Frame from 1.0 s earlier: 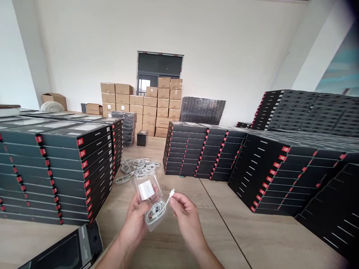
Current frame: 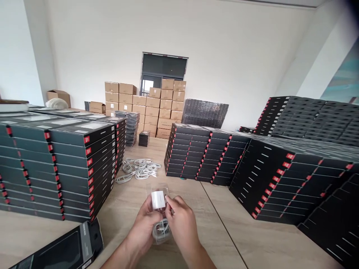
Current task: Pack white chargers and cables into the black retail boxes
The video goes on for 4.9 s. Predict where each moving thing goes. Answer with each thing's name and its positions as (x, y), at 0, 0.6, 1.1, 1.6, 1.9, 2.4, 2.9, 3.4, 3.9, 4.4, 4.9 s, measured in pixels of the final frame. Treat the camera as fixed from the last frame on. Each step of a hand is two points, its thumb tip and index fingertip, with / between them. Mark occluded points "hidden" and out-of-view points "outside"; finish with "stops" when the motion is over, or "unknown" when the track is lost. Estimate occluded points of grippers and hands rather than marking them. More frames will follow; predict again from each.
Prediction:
clear plastic tray with white charger: (160, 211) (157, 211) (154, 209) (151, 210) (154, 210) (166, 223) (157, 225) (157, 222) (173, 221) (167, 202) (181, 191)
coiled white cable: (162, 229) (158, 226) (157, 223) (154, 223) (156, 225) (165, 240) (155, 243) (155, 240) (170, 235) (158, 208) (171, 194)
black retail box with window: (61, 248) (61, 248) (61, 248) (61, 248) (61, 248) (61, 248) (61, 248) (61, 248) (81, 243) (106, 239) (146, 206)
left hand: (166, 216)/(165, 197) (161, 211)/(161, 195) (154, 211)/(155, 193) (152, 213)/(153, 189) (151, 214)/(157, 191) (167, 218)/(166, 203) (167, 207)/(152, 187) (167, 207)/(149, 186) (75, 264)/(85, 228) (115, 259)/(134, 217) (156, 212)/(160, 181)
right hand: (171, 205)/(163, 197) (169, 208)/(162, 194) (168, 212)/(159, 192) (163, 209)/(158, 192) (176, 198)/(171, 185) (175, 202)/(172, 191) (171, 212)/(169, 191) (168, 213)/(166, 194) (182, 209)/(180, 197) (184, 202)/(186, 194) (195, 196)/(200, 185)

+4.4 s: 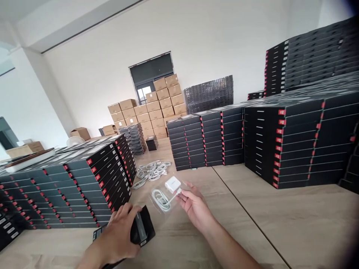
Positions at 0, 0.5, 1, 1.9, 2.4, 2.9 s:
clear plastic tray with white charger: (168, 193) (179, 180) (166, 187) (166, 191) (163, 202) (161, 205)
coiled white cable: (161, 200) (170, 185) (159, 194) (167, 206) (169, 202) (167, 205)
black retail box with window: (128, 234) (156, 202) (151, 204) (169, 201) (166, 203) (165, 206)
left hand: (132, 245)/(144, 212) (164, 205)/(161, 177) (157, 212)/(156, 180) (161, 200)/(145, 176) (155, 192)/(157, 190) (153, 194)/(157, 188)
right hand: (181, 189)/(186, 182) (190, 181)/(197, 170) (184, 182)/(181, 173) (177, 180)/(173, 176) (174, 190)/(173, 186) (172, 190)/(170, 187)

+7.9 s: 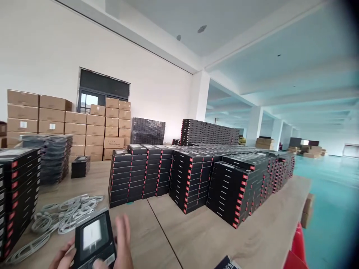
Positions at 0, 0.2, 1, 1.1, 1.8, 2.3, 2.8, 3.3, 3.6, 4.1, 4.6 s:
black retail box with window: (94, 241) (99, 247) outside outside (78, 268) outside outside stops
clear plastic tray with white charger: (92, 235) (95, 238) hidden hidden (106, 241) (121, 224) outside (108, 266) (112, 255) outside outside
coiled white cable: hidden hidden hidden hidden hidden hidden hidden hidden (86, 204) (112, 242) (107, 253)
right hand: (98, 262)/(113, 220) (100, 268)/(101, 237) (105, 267)/(97, 250) outside/(96, 250) (116, 247)/(105, 247) (137, 214)/(137, 217) (118, 237)/(118, 243) (82, 204)/(79, 196) (84, 204)/(88, 205) (115, 234)/(115, 242) (119, 230)/(114, 247)

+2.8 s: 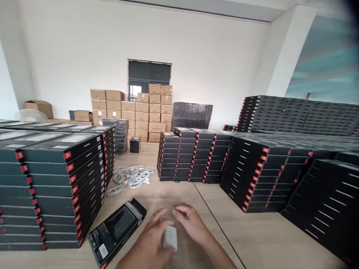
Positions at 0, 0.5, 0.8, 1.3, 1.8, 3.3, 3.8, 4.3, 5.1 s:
clear plastic tray with white charger: (170, 239) (167, 230) (169, 222) (172, 252) stops
coiled white cable: hidden hidden (143, 176) (170, 212) (166, 219) (164, 217) (165, 218) (165, 219) (162, 217)
left hand: (169, 249)/(174, 225) (175, 243)/(172, 222) (174, 242)/(170, 219) (166, 214)/(164, 222) (170, 220)/(171, 225) (161, 209)/(163, 224) (163, 210)/(165, 227) (164, 210)/(166, 222) (163, 207)/(163, 219)
right hand: (172, 210)/(172, 215) (140, 174)/(137, 168) (142, 175)/(144, 177) (172, 206)/(171, 212) (176, 205)/(171, 217) (180, 202)/(175, 202) (179, 202)/(174, 202) (182, 199)/(179, 190) (173, 209)/(168, 211)

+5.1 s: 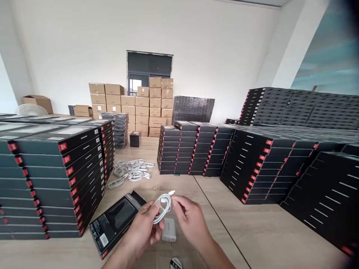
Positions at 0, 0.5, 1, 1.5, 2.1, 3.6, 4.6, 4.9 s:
clear plastic tray with white charger: (171, 239) (171, 239) (171, 239) (171, 239) (171, 239) (171, 239) (166, 202) (162, 195)
coiled white cable: (162, 208) (164, 209) (163, 208) (165, 216) (165, 219) (164, 211) (180, 203) (178, 202)
left hand: (162, 198)/(163, 210) (166, 205)/(165, 213) (165, 205)/(165, 212) (169, 224)/(162, 223) (165, 210)/(161, 226) (166, 208)/(164, 215) (162, 211)/(159, 207) (163, 204)/(160, 195)
right hand: (173, 200)/(168, 202) (182, 193)/(179, 195) (183, 196)/(179, 183) (176, 209)/(175, 213) (173, 212)/(171, 214) (182, 193)/(180, 195) (186, 190)/(183, 190) (184, 190)/(181, 192)

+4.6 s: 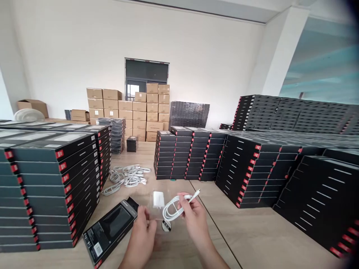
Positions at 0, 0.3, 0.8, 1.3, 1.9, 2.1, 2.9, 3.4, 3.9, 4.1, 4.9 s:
clear plastic tray with white charger: (160, 208) (157, 200) (152, 197) (157, 206) (164, 222) stops
coiled white cable: (174, 208) (172, 207) (163, 211) (185, 210) (169, 214) (163, 212) (157, 214) (153, 219) (149, 222) (148, 223) (150, 220)
left hand: (157, 217)/(154, 213) (157, 209)/(154, 200) (153, 207)/(153, 200) (160, 214)/(158, 207) (169, 218)/(171, 227) (164, 212)/(162, 220) (162, 216)/(158, 219) (162, 219)/(156, 223) (159, 220)/(150, 225) (158, 225)/(150, 226) (154, 218)/(146, 219)
right hand: (179, 195)/(177, 195) (178, 195)/(175, 197) (170, 202)/(166, 202) (189, 189)/(187, 200) (176, 197)/(168, 204) (169, 199)/(168, 201) (168, 212)/(165, 215) (168, 217)/(161, 223) (165, 221)/(159, 231) (164, 221)/(155, 229) (165, 217)/(153, 218)

